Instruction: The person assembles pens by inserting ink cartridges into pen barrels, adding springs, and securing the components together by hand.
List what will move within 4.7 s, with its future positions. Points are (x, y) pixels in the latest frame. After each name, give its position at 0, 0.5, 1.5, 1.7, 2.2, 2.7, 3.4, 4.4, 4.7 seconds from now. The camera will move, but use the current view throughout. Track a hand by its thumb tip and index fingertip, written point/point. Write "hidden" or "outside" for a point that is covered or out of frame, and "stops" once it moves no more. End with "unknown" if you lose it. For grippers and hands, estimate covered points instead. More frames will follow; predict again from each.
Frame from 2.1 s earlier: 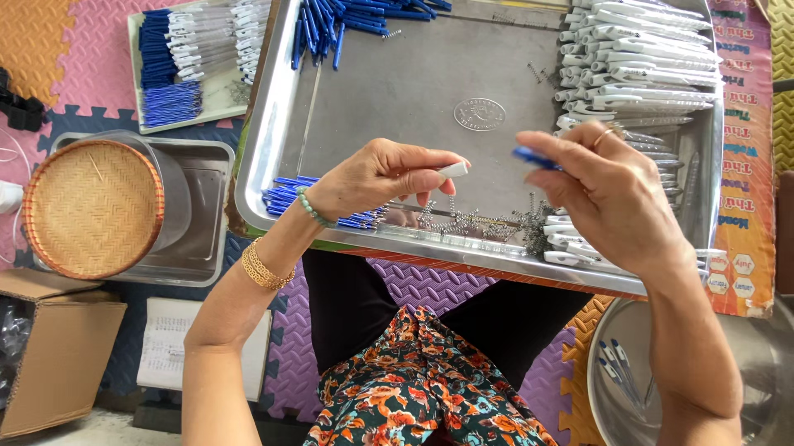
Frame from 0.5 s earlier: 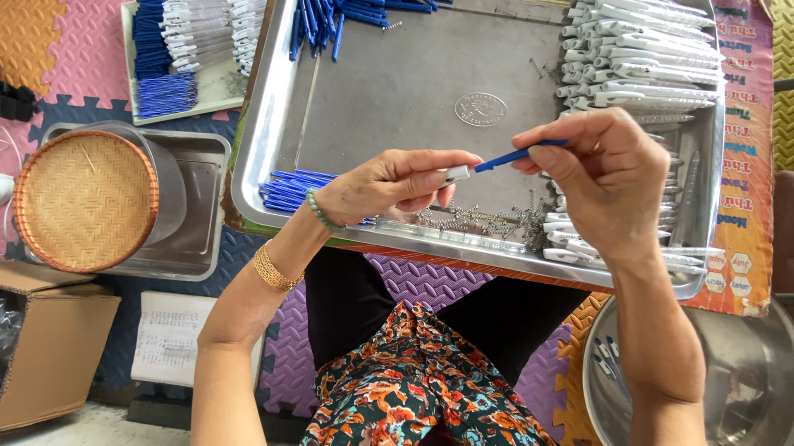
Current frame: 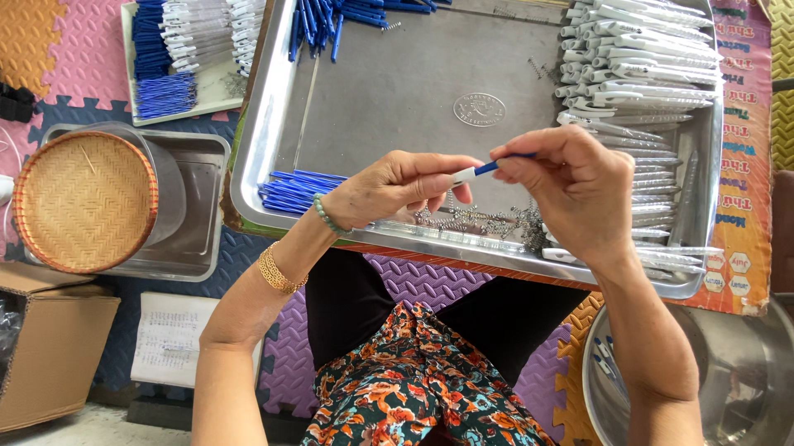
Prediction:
white pen barrel: (454, 180) (467, 170) (773, 380) (736, 375) hidden hidden hidden hidden hidden
blue pen plunger: hidden hidden hidden hidden (348, 35) (373, 63) stops
blue ink cartridge: hidden hidden hidden hidden hidden (373, 176) (398, 182) (436, 134) (412, 113)
small metal spring: hidden hidden hidden hidden hidden hidden (428, 191) (480, 172) (458, 149)
left hand: (450, 184)/(482, 165) (463, 172)/(491, 154) (600, 214)/(631, 151) (380, 44)/(375, 16) (335, 43)/(327, 46) (371, 183)/(369, 167) (404, 180)/(395, 179) (453, 140)/(474, 129) (429, 121)/(444, 108)
right hand: (501, 162)/(510, 152) (515, 153)/(504, 154) outside/(790, 352) (783, 378)/(744, 353) (672, 346)/(669, 367) (473, 194)/(477, 181) (435, 196)/(430, 190) (509, 154)/(530, 137) (573, 131)/(583, 114)

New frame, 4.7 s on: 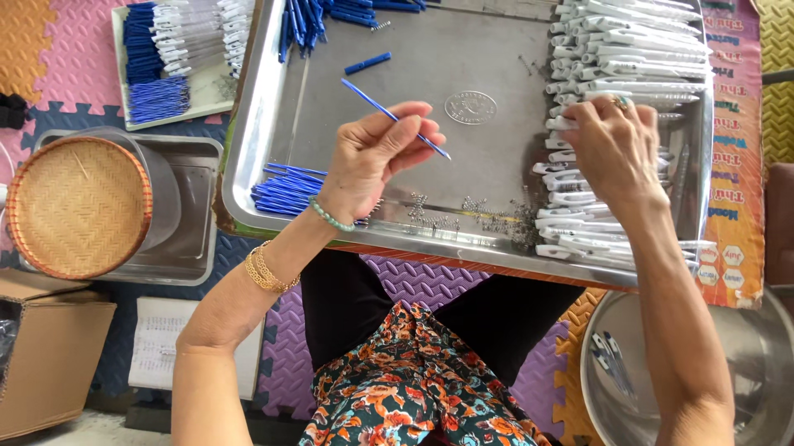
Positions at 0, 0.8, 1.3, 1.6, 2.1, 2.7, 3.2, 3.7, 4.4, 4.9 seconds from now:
blue pen plunger: (367, 63) (367, 63) (367, 63) (367, 63) (361, 64) (435, 60) (452, 77) (453, 86) (459, 97) (474, 109)
blue ink cartridge: (396, 119) (350, 96) (337, 86) (352, 71) hidden hidden hidden hidden hidden hidden
white pen barrel: (583, 123) (442, 154) (399, 142) (382, 135) (322, 102) (366, 108) (395, 133) (405, 139) (415, 146) (422, 170)
small metal spring: (443, 154) (407, 137) (377, 130) hidden hidden hidden hidden hidden hidden hidden
left hand: (413, 127)/(427, 113) (373, 99)/(384, 80) (370, 101)/(381, 80) (368, 108)/(381, 63) (333, 102)/(329, 50) (365, 122)/(383, 91) (390, 147)/(411, 114) (395, 148)/(426, 123) (404, 151)/(434, 129) (421, 166)/(455, 144)
right hand: (560, 132)/(570, 115) (431, 159)/(429, 145) (395, 149)/(395, 136) (375, 123)/(382, 116) (365, 73)/(358, 50) (431, 69)/(440, 56) (437, 86)/(454, 79) (456, 71)/(450, 70) (458, 87)/(459, 94) (458, 101)/(472, 109)

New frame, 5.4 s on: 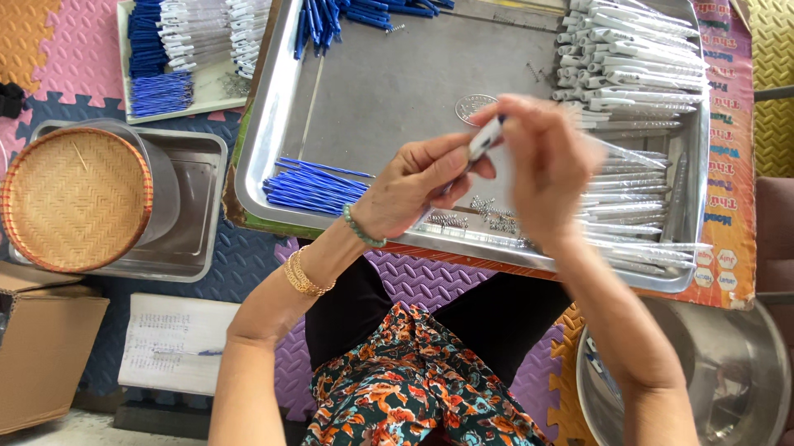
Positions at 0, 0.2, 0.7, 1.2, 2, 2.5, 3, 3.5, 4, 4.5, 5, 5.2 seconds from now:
white pen barrel: (465, 159) (483, 168) (741, 325) (727, 362) hidden hidden hidden hidden hidden hidden hidden hidden
blue ink cartridge: (325, 167) (325, 167) (325, 167) (337, 166) (329, 93) (339, 96) (344, 96) (354, 105) (384, 67) (376, 65) (355, 50) (345, 51)
small metal spring: (395, 28) (395, 28) (395, 28) (395, 28) (400, 51) (385, 91) (394, 93) (394, 107) (426, 98) (429, 100) (412, 90) (399, 91)
white pen barrel: (623, 151) (623, 151) (623, 151) (623, 151) (623, 151) (623, 151) (623, 151) (623, 151) (623, 151) (584, 140) (460, 133) (444, 133)
left hand: (463, 157)/(494, 150) (480, 167)/(510, 143) (560, 235)/(585, 204) (333, 167)/(327, 165) (325, 103)/(332, 96) (336, 99)/(347, 98) (340, 101)/(353, 100) (352, 109)/(357, 113) (392, 87)/(396, 34) (410, 86)/(418, 74) (403, 81)/(411, 67) (397, 84)/(404, 70)
right hand: (516, 118)/(500, 113) (535, 139)/(513, 129) outside (722, 352)/(762, 356) (408, 49)/(412, 55) (398, 95)/(400, 90) (412, 96)/(416, 93) (408, 112)/(412, 107) (439, 121)/(440, 121) (590, 152)/(590, 138) (464, 141)/(461, 127) (448, 143)/(446, 128)

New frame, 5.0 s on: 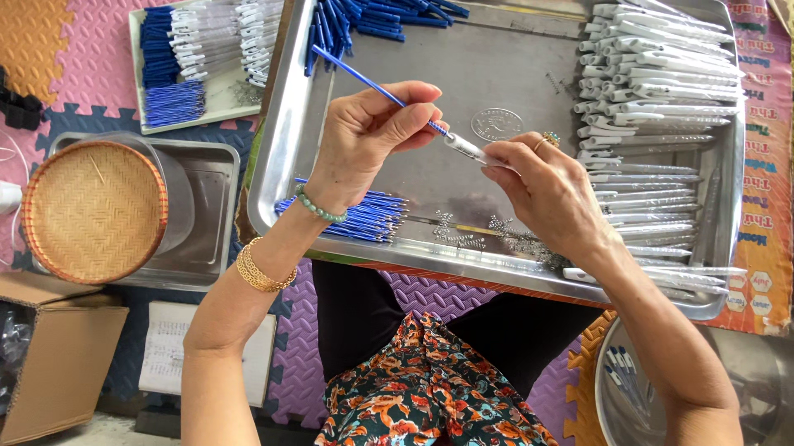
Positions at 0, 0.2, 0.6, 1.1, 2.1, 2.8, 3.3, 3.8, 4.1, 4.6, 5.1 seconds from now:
blue ink cartridge: (378, 89) (370, 92) (368, 48) hidden hidden hidden hidden hidden hidden hidden hidden
white pen barrel: (484, 157) (466, 157) (406, 123) (377, 123) (448, 171) (458, 201) (471, 208) (561, 233) (766, 283) (708, 373) hidden
blue pen plunger: hidden hidden hidden (427, 32) (517, 116) (517, 143) (515, 156) hidden hidden hidden hidden
left hand: (427, 113)/(435, 96) (421, 117)/(428, 100) (422, 124)/(419, 93) (375, 93)/(386, 69) (458, 174)/(481, 133) (477, 182)/(507, 160) (490, 170)/(513, 150) (589, 216)/(614, 156) (623, 228)/(647, 222) (407, 91)/(412, 59) (396, 165)/(393, 160)
right hand: (489, 167)/(486, 152) (471, 169)/(470, 154) (412, 153)/(417, 135) (448, 35)/(450, 35) (497, 127)/(505, 127) (507, 141)/(520, 145) (527, 166)/(513, 147) (562, 234)/(569, 189) (764, 291)/(717, 258) (701, 373)/(692, 379) (627, 217)/(622, 201)

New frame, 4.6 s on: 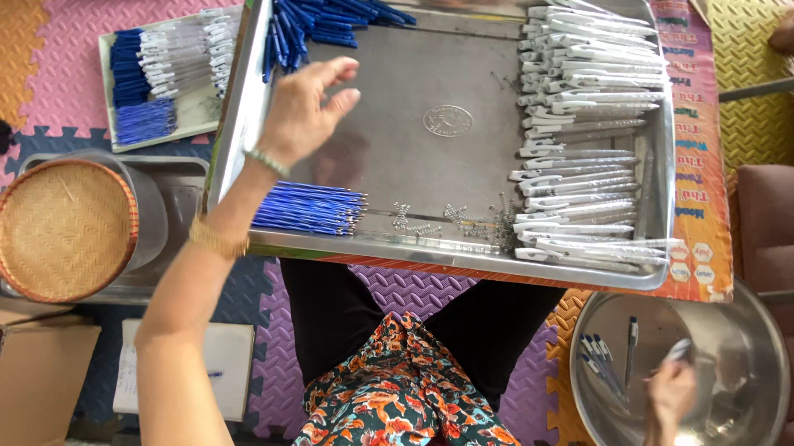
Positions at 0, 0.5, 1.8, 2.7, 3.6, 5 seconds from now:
blue ink cartridge: hidden (329, 180) (370, 188) (405, 175) (414, 173) (425, 195)
small metal spring: hidden hidden (449, 199) (439, 189) (452, 177) (451, 194)
left hand: (355, 94)/(357, 64) (353, 166)/(351, 162) (374, 187)/(384, 185) (437, 192)/(436, 189) (448, 197)/(451, 174) (439, 204)/(452, 187)
right hand: (670, 356)/(663, 363) (571, 203)/(564, 187) (454, 196)/(450, 194) (443, 193)/(438, 189) (457, 180)/(456, 179) (459, 202)/(462, 193)

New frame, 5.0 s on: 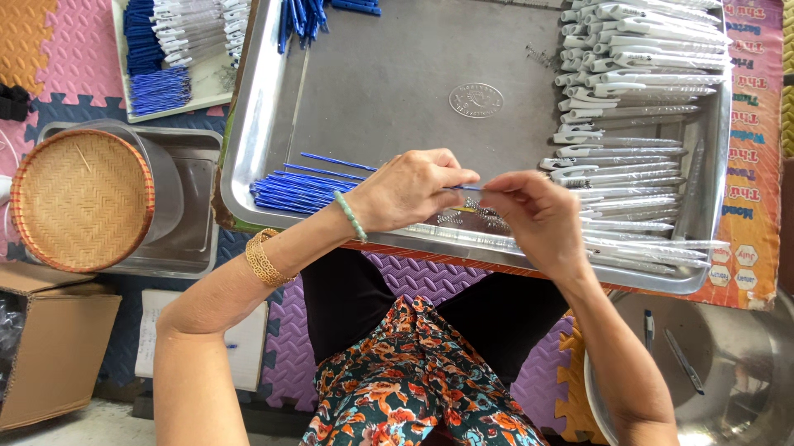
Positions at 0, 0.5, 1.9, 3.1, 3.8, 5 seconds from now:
blue ink cartridge: (449, 187) (468, 158) (451, 129) hidden hidden hidden
small metal spring: (478, 188) (508, 177) (499, 169) hidden hidden hidden
white pen barrel: hidden hidden (522, 187) (334, 127) (438, 154) (448, 188)
blue pen plunger: hidden hidden hidden (429, 48) (499, 92) (503, 126)
left hand: (464, 198)/(479, 180) (497, 207)/(488, 145) (504, 157)/(509, 131) (332, 102)/(358, 75) (448, 161)/(467, 121) (457, 166)/(490, 148)
right hand: (486, 197)/(489, 188) (509, 189)/(510, 190) (519, 193)/(525, 178) (451, 55)/(434, 23) (492, 88)/(497, 61) (489, 117)/(505, 105)

